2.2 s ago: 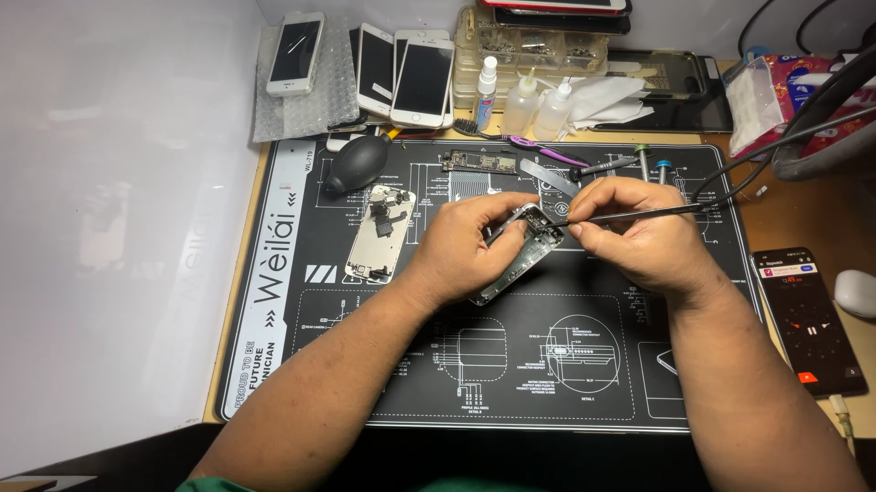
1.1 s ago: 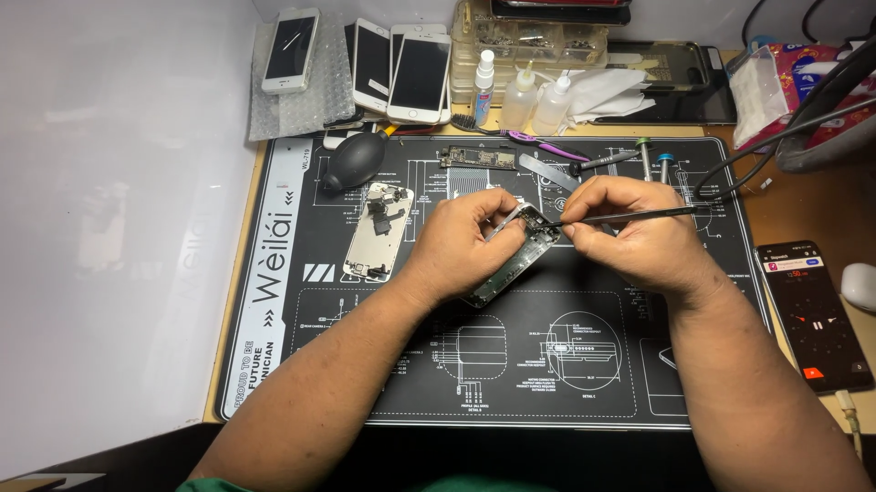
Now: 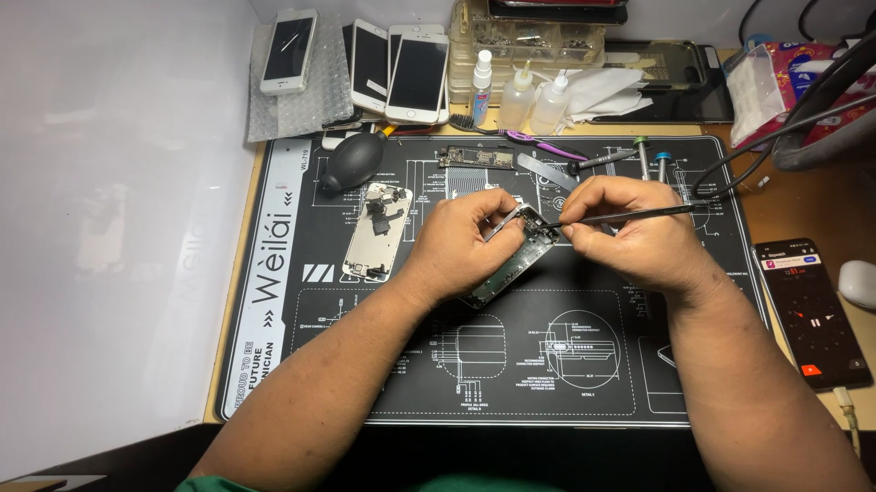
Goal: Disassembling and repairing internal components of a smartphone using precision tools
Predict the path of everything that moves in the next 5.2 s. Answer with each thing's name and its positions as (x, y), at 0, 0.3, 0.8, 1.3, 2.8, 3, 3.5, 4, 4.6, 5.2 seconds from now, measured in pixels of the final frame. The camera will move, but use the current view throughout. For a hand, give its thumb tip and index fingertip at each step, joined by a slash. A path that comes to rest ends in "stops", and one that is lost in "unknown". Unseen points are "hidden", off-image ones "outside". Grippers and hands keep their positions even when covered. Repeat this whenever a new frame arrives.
black tweezers: (626, 216) (626, 217) (626, 216) (626, 218) (615, 223) (608, 225) (604, 227) (601, 228) (603, 228) (597, 239)
right hand: (568, 229)/(567, 221) (570, 232)/(567, 223) (570, 231)/(567, 223) (568, 233)/(565, 228) (551, 221)/(562, 217) (548, 228)/(558, 219) (548, 225)/(554, 218) (548, 225)/(553, 221) (549, 225)/(555, 223) (550, 234)/(553, 232)

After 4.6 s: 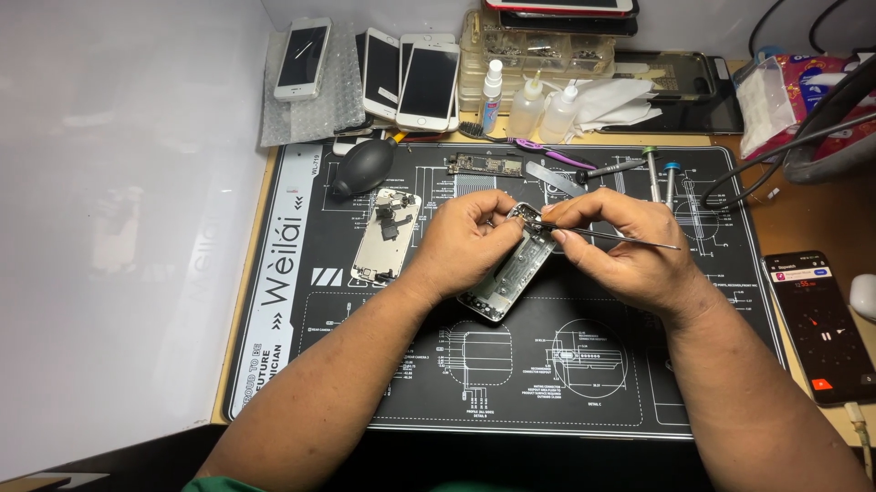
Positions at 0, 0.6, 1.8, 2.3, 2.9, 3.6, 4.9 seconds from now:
silver phone rear housing: (506, 262) (508, 263) (507, 262) (505, 261) (508, 263) (517, 235) (530, 318)
black tweezers: (612, 236) (606, 248) (610, 247) (602, 249) (616, 246) (703, 211) (651, 191)
left hand: (515, 226)/(523, 222) (517, 228)/(525, 226) (515, 229)/(523, 228) (511, 228)/(520, 226) (510, 226)/(522, 219) (502, 211)/(512, 161) (523, 275)/(530, 255)
right hand: (559, 233)/(564, 231) (559, 242)/(562, 240) (556, 240)/(563, 239) (551, 238)/(559, 241) (558, 234)/(567, 235) (653, 186)/(619, 189) (636, 189)/(640, 177)

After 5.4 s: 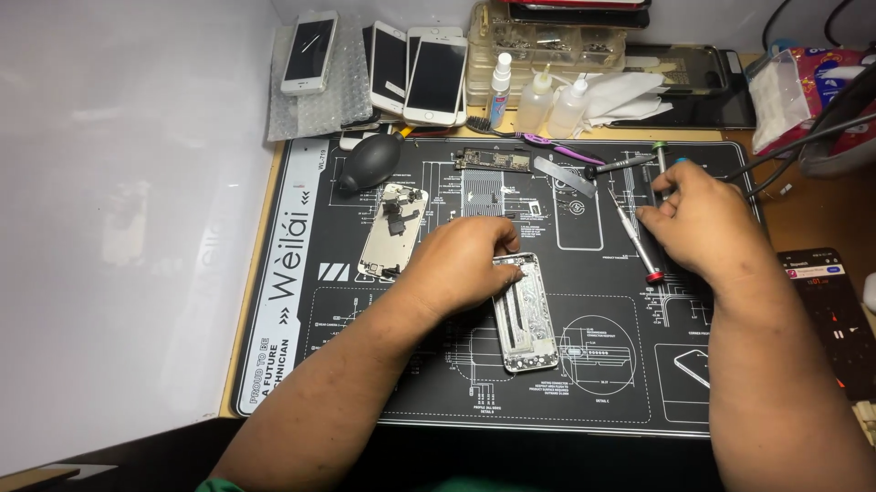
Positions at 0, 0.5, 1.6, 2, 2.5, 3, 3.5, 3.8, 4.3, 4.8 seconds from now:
silver phone rear housing: (524, 313) (518, 316) (518, 316) (518, 316) (518, 316) (518, 316) (521, 316) (516, 310) (506, 292) (507, 293)
black tweezers: (662, 202) (669, 154) (597, 189) (598, 189) (598, 188) (598, 188) (607, 185) (605, 188) (576, 214) (573, 215)
left hand: (514, 272)/(511, 254) (461, 145)/(440, 179) (480, 196)/(483, 181) (485, 201)/(487, 185) (495, 231)/(496, 222) (499, 266)/(502, 245) (496, 280)/(494, 258) (486, 265)/(484, 259) (465, 245)/(482, 236) (475, 244)/(490, 246)
right hand: (648, 212)/(658, 193) (663, 148)/(673, 154) (561, 195)/(567, 197) (559, 196)/(567, 196) (563, 193)/(570, 195) (560, 195)/(567, 196) (567, 188)/(575, 191) (569, 191)/(583, 198) (540, 220)/(560, 227) (535, 222)/(550, 231)

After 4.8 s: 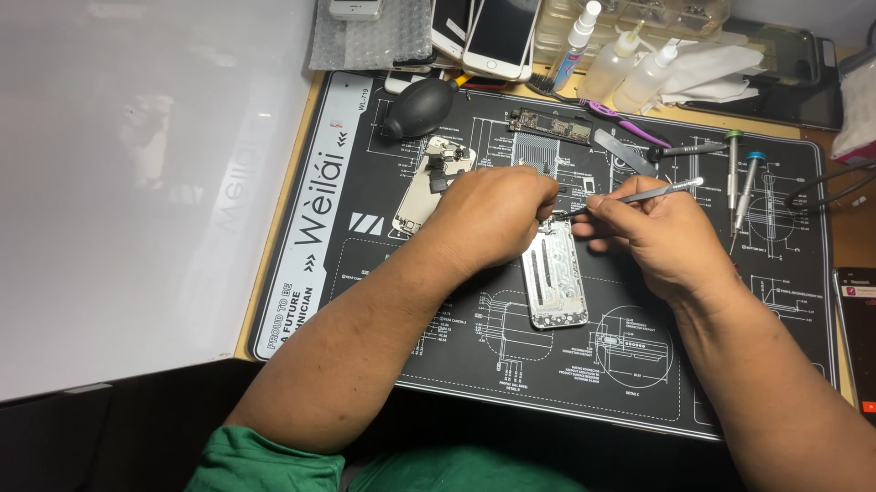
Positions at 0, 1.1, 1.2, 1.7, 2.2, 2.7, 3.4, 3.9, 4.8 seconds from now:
black tweezers: (635, 197) (626, 198) (626, 197) (623, 199) (620, 198) (619, 198) (618, 199) (621, 199) (774, 180)
left hand: (522, 214)/(538, 219) (533, 234)/(540, 235) (540, 230)/(540, 234) (544, 228)/(539, 236) (544, 230)/(546, 235) (545, 230)/(547, 236) (549, 230)/(546, 235) (553, 231)/(537, 234) (560, 230)/(532, 226)
right hand: (590, 199)/(604, 212) (586, 201)/(595, 208) (586, 200)/(595, 209) (583, 200)/(594, 205) (583, 200)/(592, 207) (584, 201)/(592, 207) (585, 201)/(593, 206) (585, 202)/(592, 207) (727, 161)/(733, 180)

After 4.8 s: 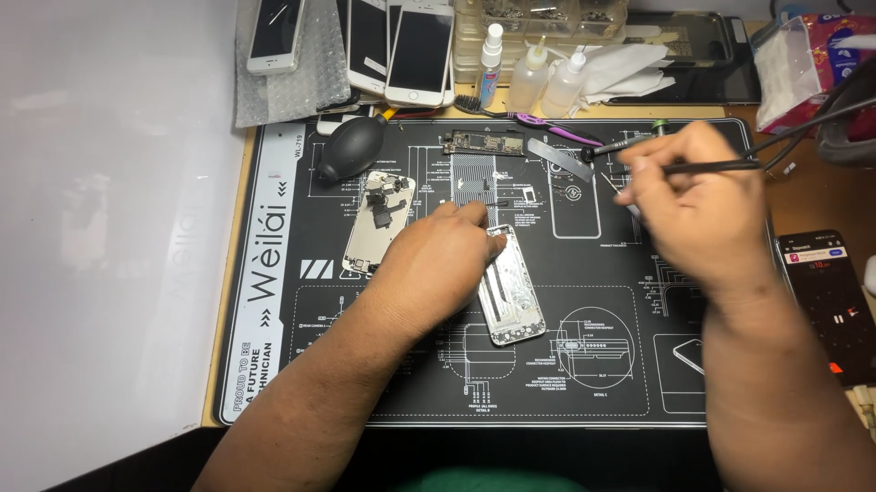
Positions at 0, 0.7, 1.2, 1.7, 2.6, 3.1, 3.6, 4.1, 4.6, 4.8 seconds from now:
black tweezers: (691, 168) (658, 201) (639, 223) stops
right hand: (642, 158)/(651, 175) (650, 224)/(678, 226) (703, 170)/(714, 181) (681, 161)/(685, 179) (703, 179)/(702, 193) (690, 185)/(684, 195) (675, 185)/(684, 191) (686, 176)/(684, 186) (649, 184)/(673, 195) (665, 167)/(659, 189)

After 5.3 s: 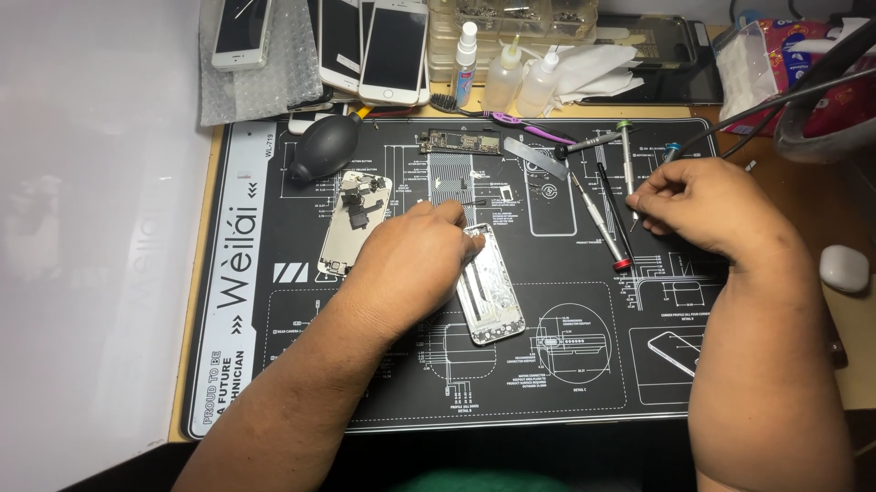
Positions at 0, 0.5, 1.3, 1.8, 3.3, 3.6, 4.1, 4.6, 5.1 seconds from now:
green-capped silver screwdriver: (628, 161) (628, 161) (622, 155) (625, 142) (666, 141) (658, 142) (637, 132) (631, 136) (600, 154)
left hand: (475, 251)/(469, 252) (477, 250)/(469, 250) (479, 250)/(466, 249) (463, 253)/(468, 259) (477, 250)/(466, 249) (470, 251)/(477, 248) (462, 257)/(473, 256) (470, 257)/(476, 251) (503, 221)/(500, 191)
right hand: (630, 198)/(639, 212) (635, 217)/(648, 232) (627, 184)/(632, 206) (569, 186)/(567, 184) (665, 126)/(655, 143) (657, 119)/(660, 147) (624, 125)/(627, 131) (615, 128)/(618, 133) (581, 174)/(582, 153)

